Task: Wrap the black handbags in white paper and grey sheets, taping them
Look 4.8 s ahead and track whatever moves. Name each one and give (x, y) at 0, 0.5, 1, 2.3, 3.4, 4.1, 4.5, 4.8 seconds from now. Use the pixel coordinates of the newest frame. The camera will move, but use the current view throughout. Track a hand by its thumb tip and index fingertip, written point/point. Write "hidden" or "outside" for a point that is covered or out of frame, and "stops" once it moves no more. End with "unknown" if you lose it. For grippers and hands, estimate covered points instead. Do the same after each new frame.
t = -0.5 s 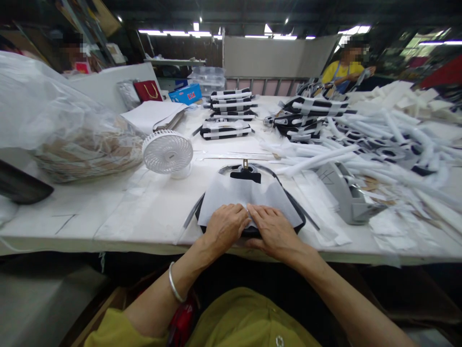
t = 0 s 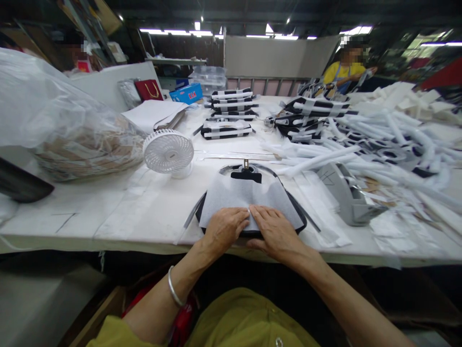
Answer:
left hand: (247, 222)/(250, 215) (246, 225)/(250, 221) (246, 220)/(247, 218) (244, 218)/(249, 214) (249, 201)/(250, 192) (250, 202)/(246, 190) (246, 199)/(243, 194) (244, 198)/(241, 197)
right hand: (249, 241)/(249, 209) (254, 240)/(248, 214) (254, 238)/(249, 211) (253, 203)/(254, 211) (250, 209)/(248, 194) (252, 195)/(252, 196) (249, 196)/(250, 192) (248, 196)/(254, 198)

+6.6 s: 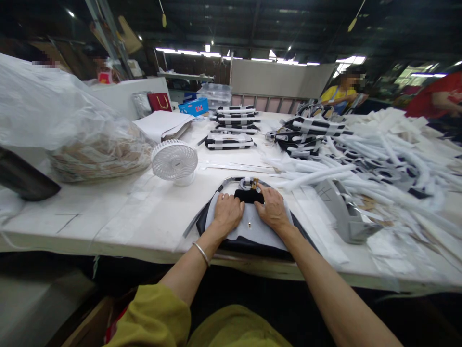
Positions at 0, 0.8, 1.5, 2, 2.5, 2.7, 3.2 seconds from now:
black handbag with gold clasp: (250, 224) (249, 223) (247, 227) (248, 227) (249, 227) (247, 225) (238, 226)
white wrapping paper sheet: (250, 219) (248, 223) (245, 228) (244, 228) (244, 229) (243, 226) (230, 213)
left hand: (243, 202)/(237, 204) (226, 206)/(232, 197) (225, 205)/(234, 199) (227, 204)/(236, 201) (228, 203)/(237, 200) (238, 215)/(247, 210) (244, 233)/(247, 226)
right hand: (257, 200)/(257, 184) (250, 212)/(245, 204) (254, 228)/(251, 228) (251, 233)/(246, 232) (250, 232)/(245, 231) (252, 232)/(246, 230) (249, 232)/(246, 227)

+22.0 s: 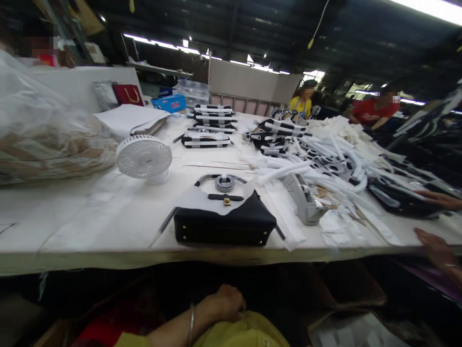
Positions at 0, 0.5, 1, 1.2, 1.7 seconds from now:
white wrapping paper sheet: (217, 200) (217, 200) (222, 203) (222, 205) (223, 216)
left hand: (241, 321)/(244, 321) (240, 316)/(242, 316) (216, 223)/(226, 204) (206, 224)/(222, 211) (203, 237)/(216, 220)

